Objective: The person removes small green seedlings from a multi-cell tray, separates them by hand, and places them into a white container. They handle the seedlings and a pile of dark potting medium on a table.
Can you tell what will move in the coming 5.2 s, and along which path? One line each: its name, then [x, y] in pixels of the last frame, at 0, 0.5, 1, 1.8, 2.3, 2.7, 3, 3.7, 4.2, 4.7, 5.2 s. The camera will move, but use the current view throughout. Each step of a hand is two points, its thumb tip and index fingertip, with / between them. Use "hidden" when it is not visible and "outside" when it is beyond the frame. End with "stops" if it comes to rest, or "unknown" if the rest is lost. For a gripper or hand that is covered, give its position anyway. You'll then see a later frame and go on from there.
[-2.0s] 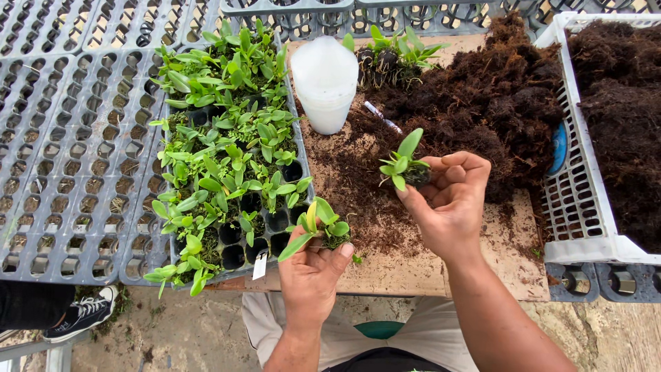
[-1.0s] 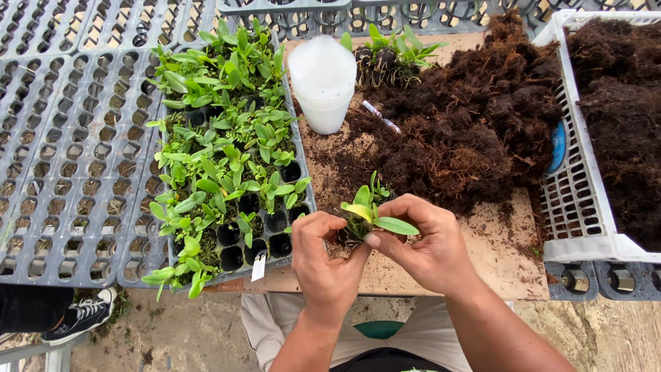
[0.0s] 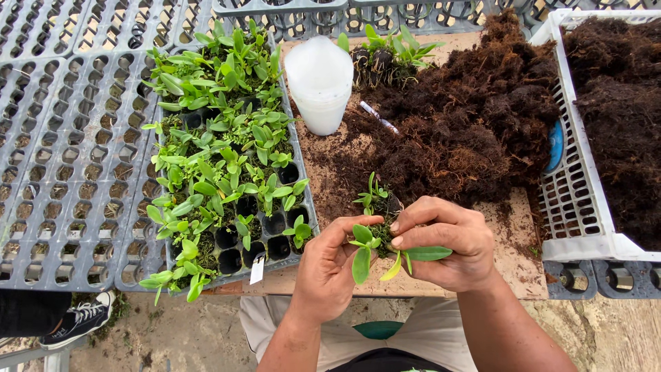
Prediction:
seedling with one yellow leaf: [384, 246] [386, 236] [384, 228] [386, 230] [367, 237] [356, 246] [259, 245] [273, 268] [276, 256] [269, 256] [265, 259]
left hand: [372, 247]/[380, 223] [371, 246]/[376, 226] [371, 244]/[373, 224] [374, 252]/[373, 227] [360, 251]/[347, 222] [347, 250]/[341, 222] [268, 256]/[251, 230] [264, 262]/[274, 246] [265, 257]/[266, 245] [263, 262]/[244, 215] [269, 263]/[235, 213]
right hand: [399, 256]/[395, 244] [399, 243]/[400, 227] [396, 237]/[402, 220] [399, 237]/[402, 223] [383, 237]/[386, 192] [376, 248]/[382, 199] [359, 242]/[360, 197] [328, 250]/[326, 211] [330, 248]/[327, 211] [299, 271]/[270, 235] [286, 251]/[235, 215]

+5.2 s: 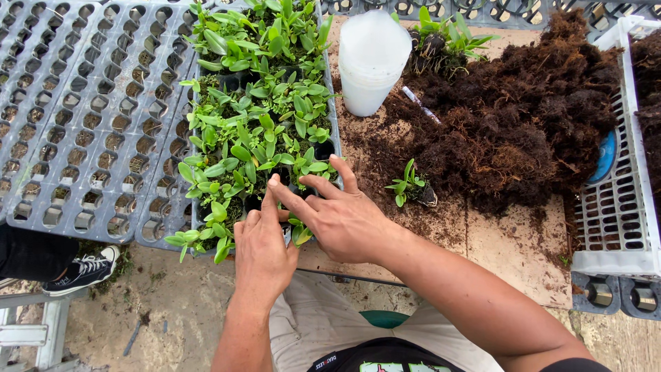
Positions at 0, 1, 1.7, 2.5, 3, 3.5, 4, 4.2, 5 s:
green seedling with dark root plug: [413, 187] [423, 183] [440, 208] [434, 207] [431, 207] [427, 205] [388, 191] [387, 196] [415, 220]
tiny green sprout: hidden hidden hidden hidden hidden [461, 212] [482, 200] [449, 213] hidden
left hand: [299, 235]/[274, 180] [405, 248]/[400, 221] [427, 230]/[417, 202] [427, 233]/[411, 202] [423, 232]/[406, 203] [413, 224]/[406, 203] [386, 215]/[382, 197] [391, 222]/[366, 198] [412, 241]/[385, 211]
right hand: [319, 226]/[276, 181] [426, 204]/[447, 161] [456, 229]/[462, 192] [441, 233]/[453, 211] [439, 228]/[445, 215] [446, 226]/[447, 221] [469, 213]/[466, 212] [435, 223]/[440, 216] [439, 235]/[437, 200]

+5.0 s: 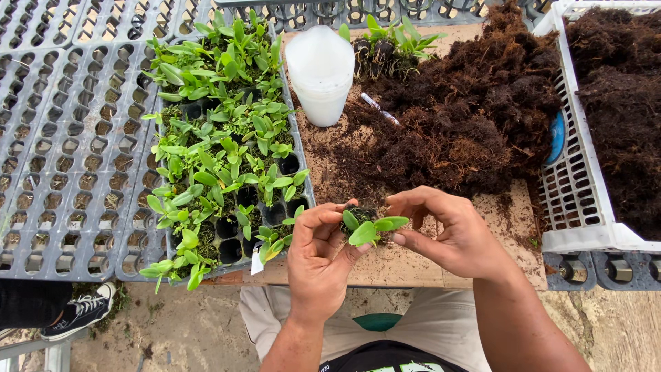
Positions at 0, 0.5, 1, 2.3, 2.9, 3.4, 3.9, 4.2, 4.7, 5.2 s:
green seedling with dark root plug: [366, 225] [361, 227] [253, 244] [233, 249] [237, 248] [240, 244] hidden hidden hidden hidden
small seedling with mossy roots: [198, 268] [198, 268] [198, 268] [198, 268] [198, 268] [198, 268] [198, 268] [195, 264] [194, 266] [185, 260]
left hand: [369, 245]/[338, 220] [359, 246]/[337, 220] [253, 271]/[219, 243] [228, 229]/[205, 213] [228, 229]/[206, 211] [216, 238]/[194, 216] [135, 266]/[130, 257] [145, 278]/[134, 261] [190, 278]/[136, 251] [191, 279]/[134, 249]
right hand: [394, 236]/[388, 203] [375, 273]/[362, 210] [257, 261]/[256, 233] [246, 264]/[244, 242] [258, 270]/[255, 244] [260, 269]/[256, 241] [218, 264]/[215, 248] [203, 250]/[209, 251] [193, 253]/[208, 253] [198, 252]/[198, 249]

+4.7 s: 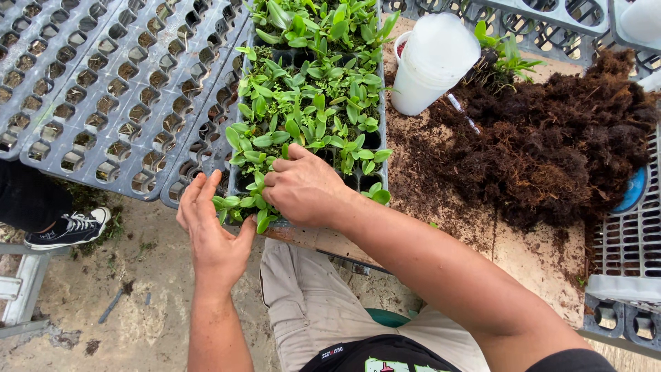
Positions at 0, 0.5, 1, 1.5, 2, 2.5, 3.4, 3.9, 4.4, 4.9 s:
small seedling with mossy roots: [263, 209] [271, 198] [387, 221] [490, 206] [483, 220] [441, 232] [409, 214] [446, 251] [437, 257] [433, 256]
thin weed sprig: hidden hidden hidden hidden [503, 207] [458, 224] [505, 244] hidden hidden hidden
left hand: [253, 220]/[217, 175] [254, 221]/[215, 173] [365, 248]/[362, 211] [478, 237]/[443, 210] [480, 251]/[460, 237] [444, 253]/[430, 222] [410, 238]/[402, 214] [442, 266]/[422, 232] [436, 262]/[427, 243] [432, 261]/[426, 245]
right hand: [269, 195]/[280, 200] [288, 193]/[286, 191] [405, 222]/[399, 215] [524, 250]/[534, 241] [487, 239]/[494, 241] [453, 251]/[450, 252] [493, 257]/[492, 257] [465, 290]/[470, 284] [449, 265]/[446, 257] [446, 262]/[449, 260]

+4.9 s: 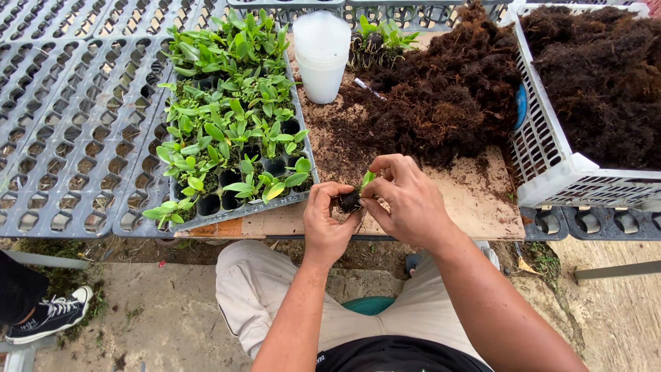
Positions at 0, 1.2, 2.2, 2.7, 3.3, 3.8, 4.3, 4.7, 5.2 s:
small seedling with mossy roots: [354, 196] [356, 190] [346, 183] [344, 185] [202, 186] [199, 191] [200, 191] [205, 196] [205, 196]
left hand: [362, 207]/[348, 190] [366, 206]/[345, 190] [363, 202]/[336, 188] [361, 202]/[335, 189] [183, 215]/[156, 199] [188, 224]/[138, 192] [192, 223]/[141, 190] [224, 216]/[169, 173] [229, 212]/[168, 166]
right hand: [367, 198]/[370, 197] [384, 211]/[384, 207] [378, 257]/[386, 262] [348, 205]/[356, 165] [205, 200]/[185, 156] [225, 208]/[192, 184] [229, 198]/[189, 176] [230, 194]/[190, 166] [230, 195]/[189, 153]

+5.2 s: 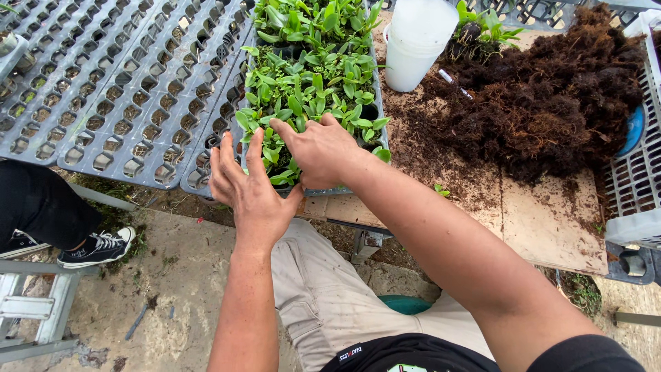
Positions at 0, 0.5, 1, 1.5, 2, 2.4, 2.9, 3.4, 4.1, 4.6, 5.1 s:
seedling with broad oval leaves: [246, 177] [246, 177] [237, 182] [237, 181] [241, 156] [403, 187] [483, 202] [484, 202] [482, 219] [498, 253] [506, 259]
left hand: [302, 188]/[259, 132] [280, 201]/[226, 136] [260, 199]/[201, 145] [264, 195]/[194, 147] [267, 196]/[200, 147] [390, 200]/[395, 189] [492, 228]/[459, 209] [487, 220]/[459, 197] [472, 230]/[467, 213] [484, 259]/[477, 238] [504, 275]/[495, 251]
right hand: [308, 171]/[276, 121] [309, 176]/[276, 131] [263, 180]/[222, 147] [259, 177]/[228, 154] [260, 163]/[232, 101] [420, 203]/[434, 130] [504, 229]/[532, 196] [497, 215]/[536, 178] [496, 238]/[524, 186] [513, 265]/[527, 245] [520, 268]/[540, 258]

